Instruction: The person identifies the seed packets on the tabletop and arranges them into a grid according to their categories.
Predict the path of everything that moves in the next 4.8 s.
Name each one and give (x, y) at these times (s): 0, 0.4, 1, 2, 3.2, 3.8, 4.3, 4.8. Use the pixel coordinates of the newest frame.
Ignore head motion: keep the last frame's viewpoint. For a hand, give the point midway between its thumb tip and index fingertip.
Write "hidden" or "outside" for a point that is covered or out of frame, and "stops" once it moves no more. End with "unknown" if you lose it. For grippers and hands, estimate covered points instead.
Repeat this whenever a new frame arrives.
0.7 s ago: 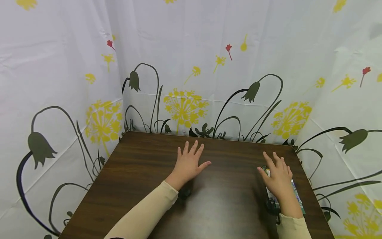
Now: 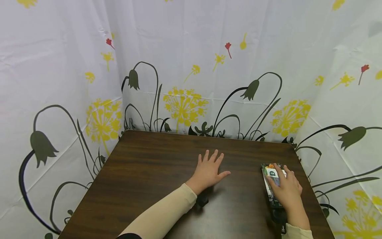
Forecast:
lavender seed packet: (284, 189) (284, 189) (284, 189) (282, 188) (278, 186) (272, 182) (263, 180) (251, 182)
left hand: (219, 161) (231, 168) (248, 178) (264, 192) (261, 192) (259, 189) (256, 183) (248, 184)
right hand: (262, 169) (266, 174) (270, 180) (272, 185) (275, 184) (268, 181) (260, 179) (248, 180)

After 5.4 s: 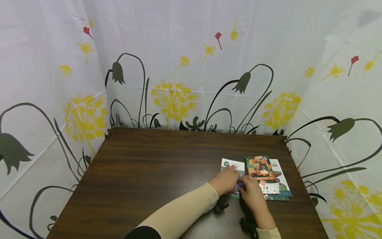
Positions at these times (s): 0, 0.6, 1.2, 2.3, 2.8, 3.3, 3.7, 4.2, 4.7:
lavender seed packet: (233, 177) (224, 174) (217, 173) (213, 172) (209, 170) (203, 167) (200, 165) (194, 161) (189, 157)
left hand: (228, 183) (222, 181) (214, 177) (211, 176) (207, 174) (201, 170) (198, 168) (193, 164) (188, 159)
right hand: (230, 183) (219, 182) (213, 182) (208, 181) (204, 179) (198, 175) (195, 173) (189, 168) (185, 165)

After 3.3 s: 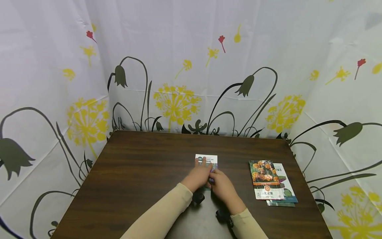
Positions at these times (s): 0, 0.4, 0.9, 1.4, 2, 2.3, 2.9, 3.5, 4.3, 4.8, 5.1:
lavender seed packet: (206, 171) (203, 169) (196, 165) (192, 161) (189, 158) (188, 157) (185, 155) (181, 154) stops
left hand: (204, 174) (201, 172) (195, 168) (191, 163) (188, 160) (186, 159) (184, 156) (179, 156) stops
right hand: (201, 179) (197, 177) (191, 172) (188, 168) (185, 165) (184, 163) (181, 161) (177, 161) (176, 161) (178, 166) (184, 166)

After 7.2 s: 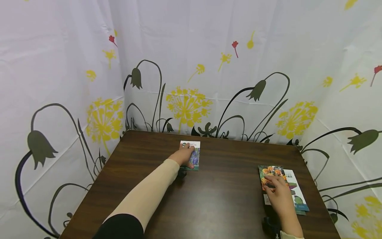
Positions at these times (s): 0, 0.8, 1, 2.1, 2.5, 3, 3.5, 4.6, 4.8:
orange marigold seed packet: (276, 185) (276, 185) (275, 185) (272, 183) (266, 182) (258, 185) (253, 184) (242, 178) (240, 176)
right hand: (256, 180) (268, 183) (268, 183) (268, 183) (263, 182) (251, 186) (244, 188) (231, 181) (228, 179)

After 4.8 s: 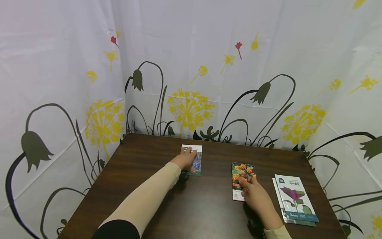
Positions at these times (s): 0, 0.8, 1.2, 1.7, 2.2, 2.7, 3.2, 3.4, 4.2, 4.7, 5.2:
orange marigold seed packet: (244, 182) (236, 175) (232, 171) (227, 166) (222, 163) stops
right hand: (232, 184) (226, 177) (221, 173) (216, 168) (213, 165) (212, 163) (211, 163) (211, 162) (209, 163) (209, 166) (222, 168)

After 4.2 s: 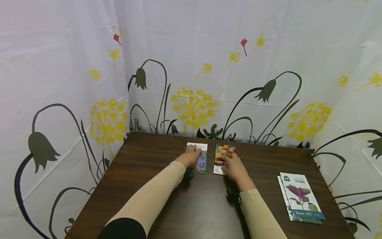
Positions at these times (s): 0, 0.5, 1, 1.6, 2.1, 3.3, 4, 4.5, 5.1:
purple leaf seed packet: (301, 195) (301, 195) (301, 195) (301, 195) (302, 195) (301, 194) (298, 191) (268, 194) (263, 197)
right hand: (214, 161) (214, 165) (226, 166) (259, 174) (281, 190) (292, 195) (290, 191) (260, 193) (255, 197)

